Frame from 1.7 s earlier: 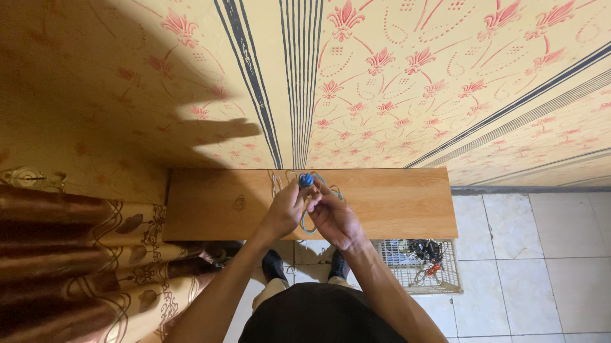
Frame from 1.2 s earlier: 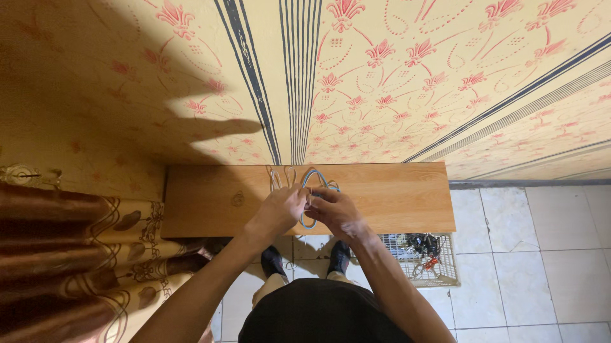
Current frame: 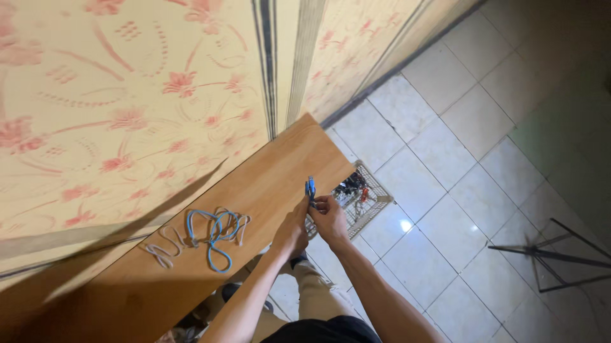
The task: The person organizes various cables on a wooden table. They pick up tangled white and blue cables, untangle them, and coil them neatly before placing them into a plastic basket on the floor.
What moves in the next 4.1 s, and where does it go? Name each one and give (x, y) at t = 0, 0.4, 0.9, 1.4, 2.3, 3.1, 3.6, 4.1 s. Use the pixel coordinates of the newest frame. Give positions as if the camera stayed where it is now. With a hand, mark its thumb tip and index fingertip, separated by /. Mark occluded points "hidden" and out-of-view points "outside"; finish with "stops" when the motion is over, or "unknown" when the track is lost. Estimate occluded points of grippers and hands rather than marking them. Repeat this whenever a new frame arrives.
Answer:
dark blue coiled cable: (310, 189) (356, 216) (360, 190) stops
light blue cable: (213, 238) (213, 238) (213, 238) (213, 238) (190, 205) (106, 276) outside outside
left hand: (299, 224)/(304, 194) (345, 231)/(357, 214) (354, 226)/(356, 207) (282, 230)/(277, 220) (212, 209)/(208, 209) (175, 248)/(173, 245) (119, 271)/(143, 274) (95, 291)/(123, 287)
right hand: (308, 207)/(316, 203) (358, 224)/(363, 222) (358, 225)/(367, 222) (298, 225)/(301, 220) (223, 221)/(222, 218) (178, 221)/(176, 215) (143, 278)/(135, 269) (137, 305)/(146, 297)

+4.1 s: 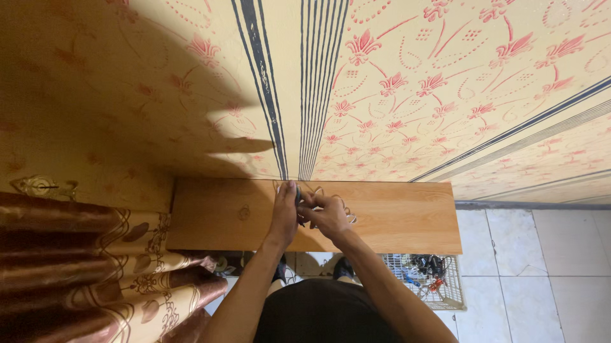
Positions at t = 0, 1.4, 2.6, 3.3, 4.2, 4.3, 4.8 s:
light blue cable: (300, 200) (301, 202) (310, 207) (295, 200) (308, 210) (307, 210) (305, 204)
left hand: (290, 183)/(299, 192) (308, 194)/(305, 195) (333, 219)/(317, 201) (301, 191)/(305, 192) (333, 224)/(313, 202) (331, 220)/(313, 202) (316, 204)/(315, 196)
right hand: (299, 207)/(300, 208) (309, 190)/(309, 195) (324, 200)/(316, 205) (318, 205)/(311, 219) (321, 201)/(317, 212) (319, 206)/(313, 211) (313, 206)/(317, 203)

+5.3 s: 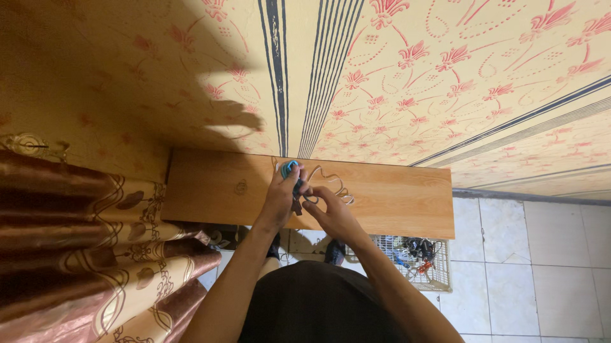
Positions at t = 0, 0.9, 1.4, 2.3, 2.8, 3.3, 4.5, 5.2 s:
light blue cable: (291, 175) (304, 188) (293, 180) (308, 195) (305, 198) (277, 195) (236, 192) (259, 177)
rubber band: hidden hidden hidden hidden hidden hidden (260, 186) (275, 168)
left hand: (295, 167)/(301, 169) (329, 207)/(310, 182) (313, 178)/(305, 178) (331, 210)/(312, 182) (319, 215)/(292, 166) (282, 202)/(275, 193) (239, 197)/(233, 196) (259, 186)/(252, 169)
right hand: (305, 203)/(308, 196) (313, 193)/(310, 192) (312, 202)/(309, 211) (313, 193)/(313, 189) (306, 201)/(301, 188) (276, 187)/(277, 187) (260, 187)/(265, 188) (274, 179)/(276, 163)

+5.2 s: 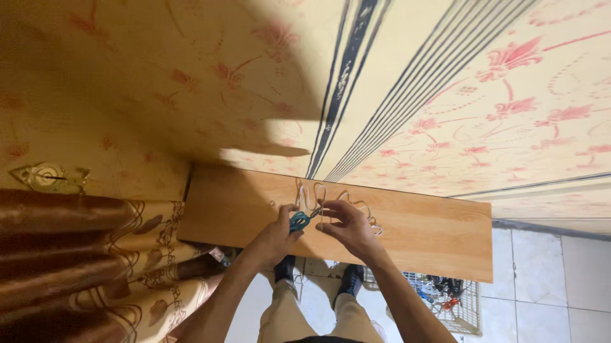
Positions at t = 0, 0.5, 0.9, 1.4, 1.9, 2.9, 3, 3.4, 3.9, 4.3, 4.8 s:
light blue cable: (300, 221) (365, 234) (349, 204) (347, 208) (356, 232) (347, 204) (352, 206) (359, 221) (352, 233) (350, 241) (356, 228)
rubber band: (321, 213) (365, 240) (375, 230) (370, 226) (366, 244) (374, 237) (370, 233) (386, 240) (381, 240) (376, 239) (372, 239)
left hand: (300, 233)/(292, 210) (368, 258)/(365, 202) (365, 227)/(356, 195) (363, 228)/(355, 213) (363, 246)/(351, 232) (353, 207)/(362, 209) (360, 211)/(368, 210) (374, 240)/(374, 231) (349, 243)/(352, 236) (371, 260)/(362, 236) (371, 246)/(368, 232)
right hand: (320, 228)/(322, 207) (360, 259)/(357, 230) (399, 240)/(394, 257) (392, 228)/(371, 208) (370, 249)/(356, 231) (403, 228)/(394, 218) (394, 231)/(384, 211) (415, 226)/(381, 222) (371, 235)/(356, 234) (372, 244)/(364, 241) (383, 241)/(378, 239)

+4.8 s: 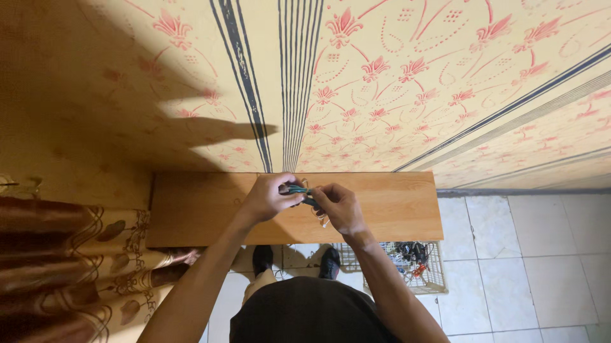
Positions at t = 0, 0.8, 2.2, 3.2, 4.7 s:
light blue cable: (298, 191) (350, 211) (413, 273) stops
white cable: (318, 212) (318, 212) (318, 212) (307, 165) (285, 239)
rubber band: (305, 192) (350, 212) hidden hidden hidden
left hand: (303, 197)/(300, 187) (344, 213)/(347, 202) (383, 299)/(399, 282) (292, 236)/(294, 225) (285, 207)/(288, 216)
right hand: (314, 192)/(313, 194) (353, 219)/(356, 216) (390, 301)/(393, 299) (314, 225)/(320, 229) (291, 217)/(286, 203)

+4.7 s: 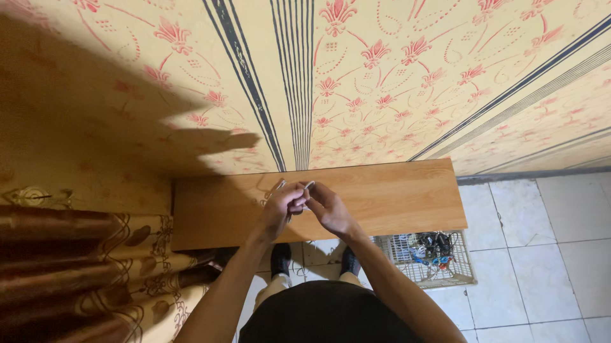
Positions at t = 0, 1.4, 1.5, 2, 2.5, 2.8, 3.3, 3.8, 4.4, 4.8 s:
white cable: (298, 193) (304, 186) (304, 187) (296, 194) (306, 209) (305, 202) (306, 199) (296, 195) (304, 200) (302, 197)
left hand: (299, 190)/(302, 199) (286, 169)/(296, 175) (288, 169)/(297, 176) (283, 168)/(295, 182) (289, 176)/(295, 191) (292, 177)/(298, 191) (299, 179)/(309, 185) (283, 166)/(294, 175) (301, 180)/(297, 184) (299, 181)/(304, 189)
right hand: (305, 199)/(300, 187) (295, 201)/(300, 200) (296, 202)/(303, 203) (295, 210)/(295, 208) (311, 197)/(333, 207) (319, 176)/(309, 189) (304, 178)/(302, 180) (306, 195)/(310, 211) (315, 182)/(305, 189) (306, 181)/(304, 181)

